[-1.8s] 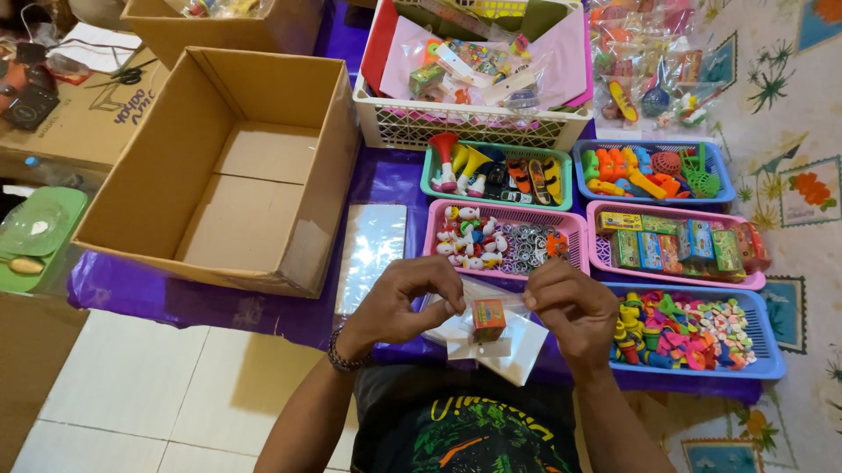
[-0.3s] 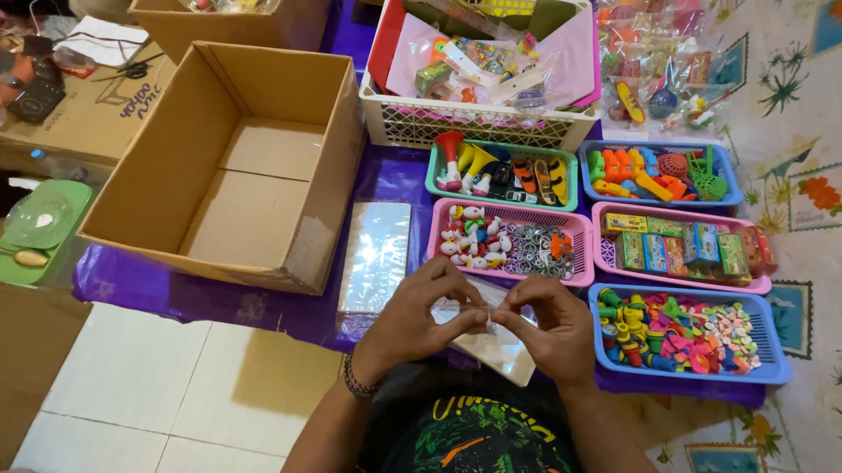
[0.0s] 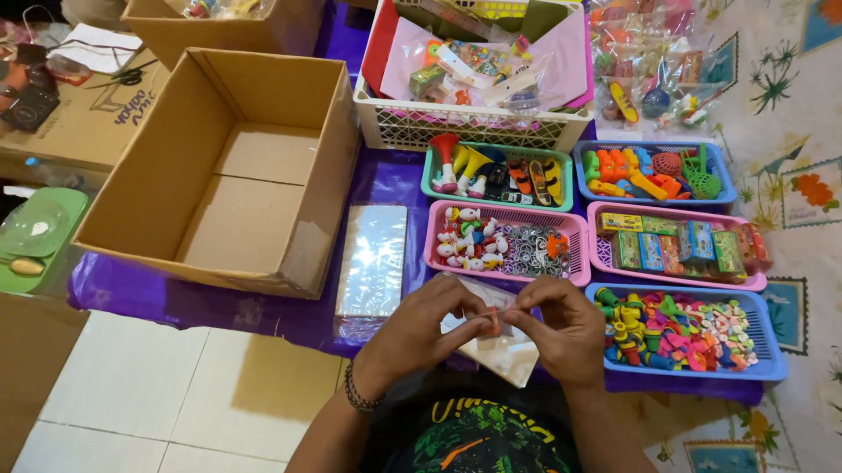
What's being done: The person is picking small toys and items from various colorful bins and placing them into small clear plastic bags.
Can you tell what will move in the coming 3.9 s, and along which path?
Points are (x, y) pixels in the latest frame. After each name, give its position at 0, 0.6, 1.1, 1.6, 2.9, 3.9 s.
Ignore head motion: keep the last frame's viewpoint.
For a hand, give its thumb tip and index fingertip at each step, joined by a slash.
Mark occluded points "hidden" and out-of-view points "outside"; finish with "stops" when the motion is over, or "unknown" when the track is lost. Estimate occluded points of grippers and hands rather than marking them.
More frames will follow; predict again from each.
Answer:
small orange box in clear bag: (491, 322) (494, 327) (490, 342) (490, 336) (510, 328) (280, 200)
left hand: (491, 324)/(485, 316) (475, 328)/(489, 306) (490, 321)/(492, 322) (487, 302)/(496, 307) (512, 317)/(510, 304) (434, 313)/(439, 303)
right hand: (503, 313)/(524, 306) (514, 304)/(531, 297) (501, 320)/(508, 297) (510, 304)/(512, 312) (550, 293)/(532, 296) (297, 216)/(307, 192)

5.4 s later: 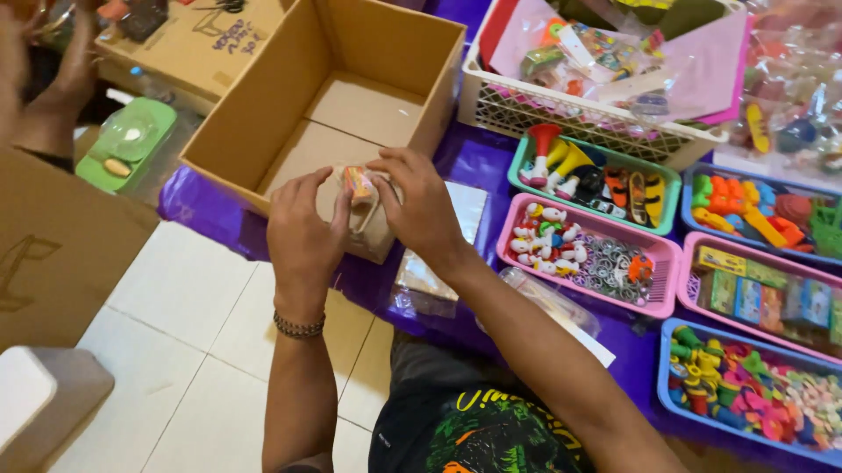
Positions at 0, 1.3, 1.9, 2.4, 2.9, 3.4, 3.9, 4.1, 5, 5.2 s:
pack of plastic bags with white header: (568, 326) (559, 345) (552, 339) (472, 261) (459, 270) (454, 269) (459, 281) stops
small clear plastic bag: hidden hidden hidden hidden hidden hidden hidden hidden (562, 330) (608, 348)
left hand: (347, 191)/(329, 170) (538, 327)/(540, 315) (523, 298)/(518, 294) (424, 255)/(416, 251) (414, 276)/(406, 277) (433, 297)/(416, 293) (537, 339)/(536, 327) (547, 329)/(543, 327) (550, 330)/(547, 321) (549, 341)/(544, 318)
right hand: (373, 177)/(368, 165) (598, 355)/(611, 336) (609, 356)/(626, 332) (599, 328)/(602, 320) (581, 340)/(581, 335) (579, 342)/(577, 338) (573, 343)/(569, 335) (574, 335)/(579, 333) (592, 345)/(600, 347) (647, 361)/(681, 353)

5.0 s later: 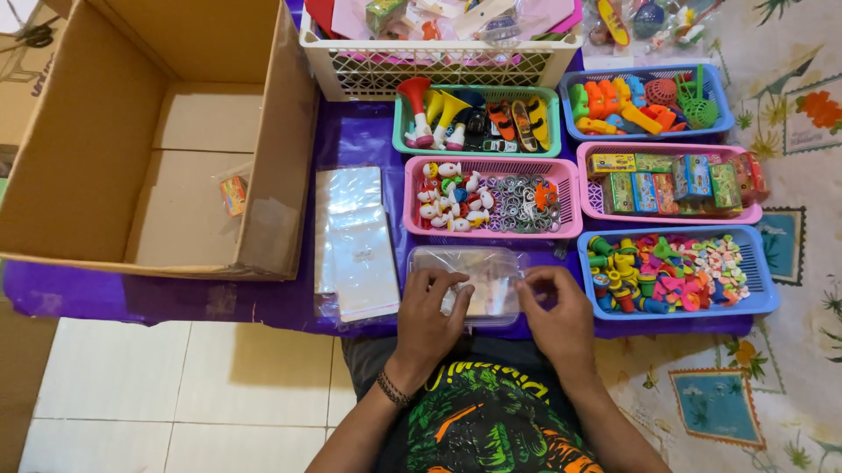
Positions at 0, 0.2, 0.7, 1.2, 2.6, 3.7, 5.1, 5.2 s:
small clear plastic bag: (484, 281) (527, 284) (500, 297) (503, 298) (524, 309) (632, 292) stops
left hand: (471, 287)/(466, 279) (477, 296)/(466, 275) (483, 299)/(482, 291) (473, 293)/(478, 289) (522, 320)/(515, 295) (628, 303)/(633, 294) (638, 276)/(636, 261) (639, 278)/(636, 260)
right hand: (517, 285)/(524, 284) (564, 284)/(590, 266) (524, 288)/(530, 279) (536, 281)/(527, 286) (525, 297)/(536, 283) (609, 296)/(615, 285) (659, 309)/(657, 288) (663, 309)/(664, 286)

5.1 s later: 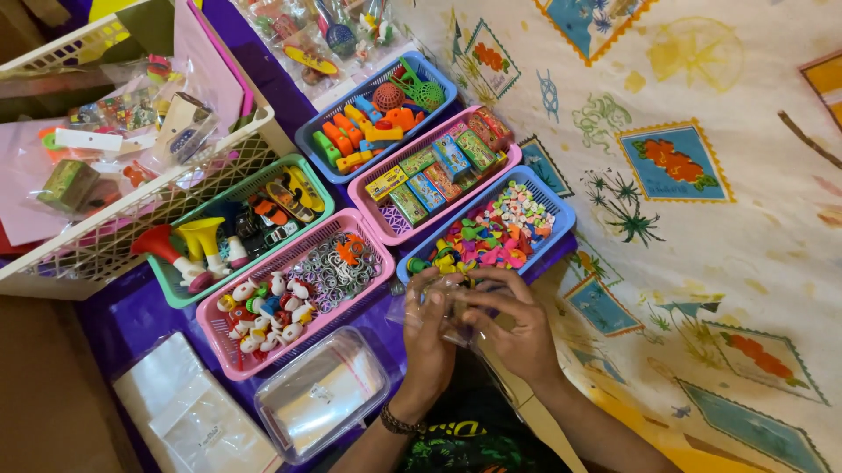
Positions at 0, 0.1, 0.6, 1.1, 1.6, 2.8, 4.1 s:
small clear plastic bag: (443, 313) (444, 312) (445, 310) (442, 306) (454, 285) (445, 293) (444, 295)
tiny white and orange bead: hidden hidden hidden hidden (492, 268) hidden (442, 292)
left hand: (438, 292)/(437, 271) (439, 293)/(436, 272) (430, 291)/(433, 273) (426, 287)/(433, 271) (431, 257)/(441, 243) (427, 270)/(437, 257) (425, 273)/(436, 258)
right hand: (466, 315)/(458, 293) (468, 313)/(461, 288) (483, 296)/(479, 282) (527, 207)/(525, 204) (492, 279)/(499, 263) (520, 212)/(517, 205) (538, 216)/(536, 210)

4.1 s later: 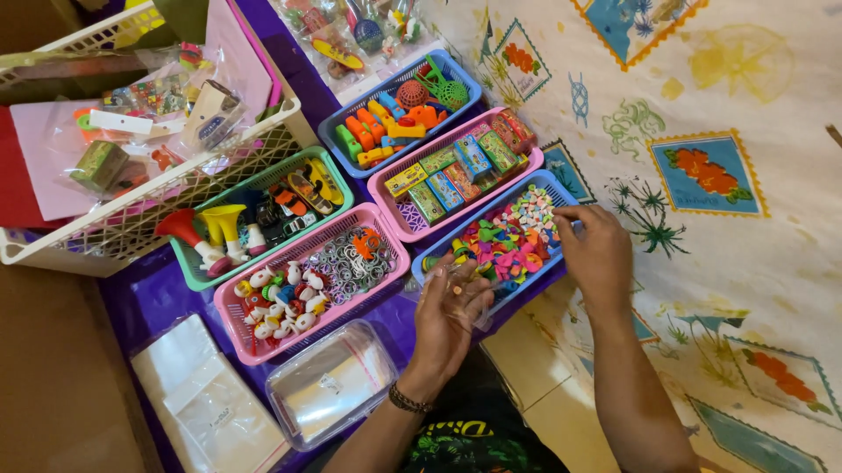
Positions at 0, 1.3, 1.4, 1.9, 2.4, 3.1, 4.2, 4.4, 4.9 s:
tiny green and white bead: hidden (537, 265) (535, 269) (493, 297) hidden hidden hidden hidden hidden
tiny yellow-green bead: hidden hidden hidden hidden hidden hidden (504, 292) (481, 295) hidden
right hand: (558, 220)/(556, 214) (540, 269)/(540, 254) (537, 273)/(537, 258) (500, 302)/(498, 291) (507, 283)/(506, 275) (517, 215)/(518, 208) (507, 299)/(513, 293) (485, 306)/(487, 293) (533, 259)/(534, 258)

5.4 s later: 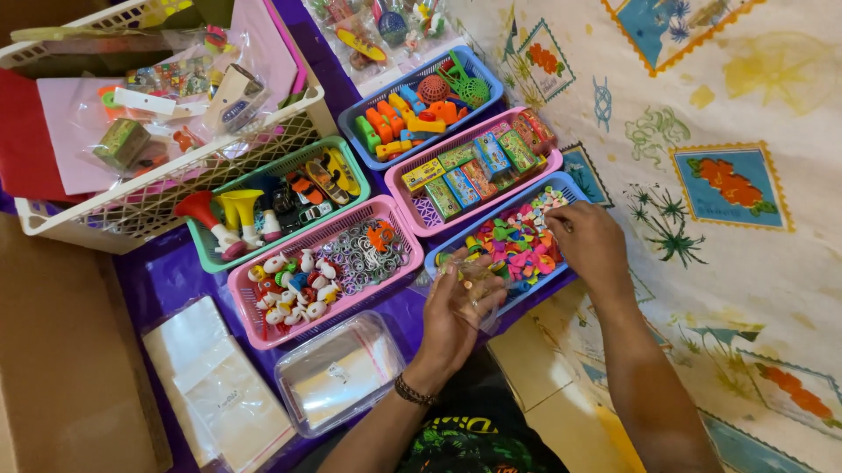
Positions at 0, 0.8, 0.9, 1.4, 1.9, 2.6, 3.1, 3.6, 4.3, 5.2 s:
tiny pale yellow bead: hidden (547, 252) (544, 258) (511, 292) hidden hidden hidden hidden hidden hidden
right hand: (547, 222)/(550, 219) (551, 255)/(548, 246) (548, 259)/(545, 251) (514, 295)/(515, 286) (498, 297)/(491, 284) (561, 219)/(560, 217) (550, 230)/(549, 227) (551, 233)/(549, 230) (555, 232)/(552, 228) (545, 262)/(544, 251)

